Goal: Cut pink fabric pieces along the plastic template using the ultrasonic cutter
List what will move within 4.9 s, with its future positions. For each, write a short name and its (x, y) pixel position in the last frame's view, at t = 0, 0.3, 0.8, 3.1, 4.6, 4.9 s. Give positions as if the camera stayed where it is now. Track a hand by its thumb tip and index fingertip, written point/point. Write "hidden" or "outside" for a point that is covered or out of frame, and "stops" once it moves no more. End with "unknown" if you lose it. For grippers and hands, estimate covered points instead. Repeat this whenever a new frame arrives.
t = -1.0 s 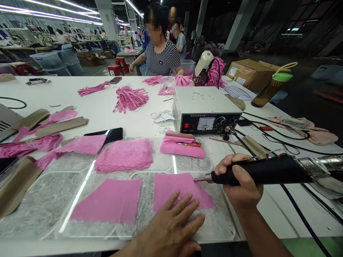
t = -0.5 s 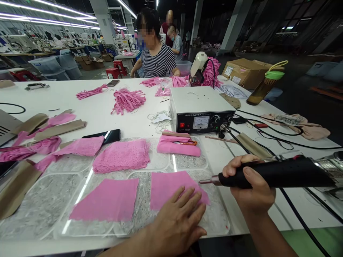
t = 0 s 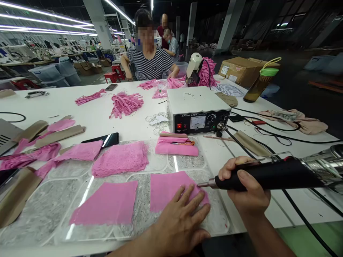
black handheld ultrasonic cutter: (276, 175) (275, 175) (274, 175) (217, 215) stops
pink layered fabric panel: (173, 189) (173, 189) (173, 189) (133, 189) (106, 207) (80, 146)
pink layered fabric panel: (108, 204) (108, 204) (108, 204) (108, 204) (106, 209) (82, 147)
left hand: (210, 238)/(210, 206) (210, 239)/(210, 206) (208, 238)/(211, 206) (127, 172)/(121, 175) (74, 215)/(76, 219) (57, 146)/(60, 140)
right hand: (239, 170)/(238, 166) (240, 169)/(240, 166) (238, 171)/(238, 169) (168, 224)/(171, 212) unknown

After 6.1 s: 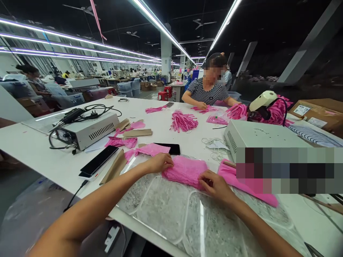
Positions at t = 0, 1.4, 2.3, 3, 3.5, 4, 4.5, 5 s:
pink lace piece: (185, 170) (176, 208) stops
pink lace piece: hidden (188, 175) (209, 186) (220, 196) (231, 206) (240, 224) (255, 226) (261, 234)
left hand: (176, 165)/(174, 164) (174, 173)/(178, 169) (206, 173)/(199, 178) (205, 199)/(209, 192) (197, 177)/(203, 172) (219, 190)/(223, 186) (225, 240)/(227, 237) (224, 195)/(226, 196)
right hand: (200, 179)/(200, 184) (197, 200)/(191, 198) (210, 181)/(208, 175) (211, 185)/(210, 190) (237, 192)/(239, 203) (256, 209)/(263, 222) (272, 227)/(267, 218) (268, 203)/(261, 199)

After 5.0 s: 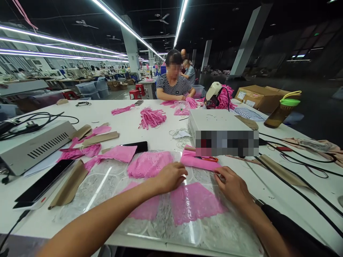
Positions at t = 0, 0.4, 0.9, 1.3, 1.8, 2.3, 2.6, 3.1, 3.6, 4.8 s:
plain pink fabric piece: hidden hidden hidden hidden (195, 159) (195, 158) (195, 156) (196, 170) (198, 198) (199, 202)
plain pink fabric piece: hidden hidden hidden hidden hidden hidden (194, 156) (196, 170) (197, 199) (199, 199)
left hand: (184, 179)/(186, 179) (192, 164)/(192, 159) unknown
right hand: (216, 174)/(213, 172) (211, 168)/(209, 168) (206, 168)/(204, 164) (202, 166)/(200, 165) (200, 163)/(198, 165) (201, 160)/(199, 159) (203, 160)/(201, 158) (211, 174)/(200, 170) (221, 195)/(204, 187) (226, 200)/(230, 205)

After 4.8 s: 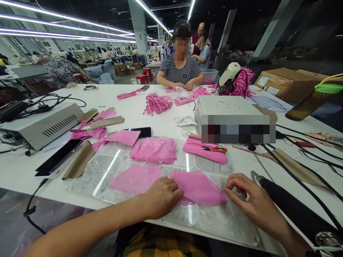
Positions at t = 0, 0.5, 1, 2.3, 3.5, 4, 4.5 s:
plain pink fabric piece: (197, 188) (192, 192) hidden (185, 196) stops
plain pink fabric piece: (197, 186) (191, 186) (155, 182) (131, 187) (136, 185) stops
left hand: (180, 195)/(176, 200) (178, 194)/(178, 196) (168, 199)/(171, 181) (122, 171)/(131, 182) (125, 172)/(130, 181) (127, 174)/(129, 180) (122, 181)/(127, 176)

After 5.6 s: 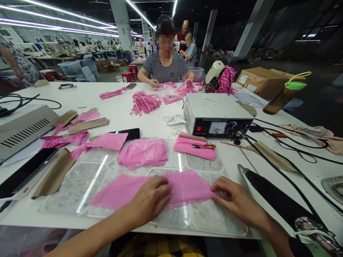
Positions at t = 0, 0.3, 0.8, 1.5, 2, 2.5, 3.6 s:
plain pink fabric piece: (188, 187) (189, 187) (189, 188) (189, 188) (188, 188) (189, 187) (196, 188)
left hand: (168, 196)/(173, 192) (169, 194)/(174, 189) (168, 196)/(172, 196) (169, 199)/(170, 204) (170, 203)/(173, 201) (168, 199)/(174, 186) (194, 200)/(205, 194)
right hand: (212, 193)/(214, 195) (213, 183)/(216, 190) (210, 178)/(208, 181) (199, 172)/(201, 177) (196, 170)/(197, 173) (217, 191)/(216, 194) (230, 201)/(221, 198)

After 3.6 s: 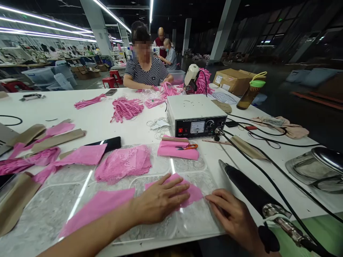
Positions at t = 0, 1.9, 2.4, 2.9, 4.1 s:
black handheld ultrasonic cutter: (251, 191) (260, 190) (277, 185) (254, 186) (261, 193)
left hand: (179, 207)/(189, 197) (185, 212)/(194, 196) (185, 212)/(193, 196) (185, 211)/(194, 197) (186, 214)/(194, 197)
right hand: (213, 200)/(205, 199) (237, 179)/(259, 171) (304, 184)/(280, 172) (268, 192)/(251, 179) (274, 194)/(258, 183)

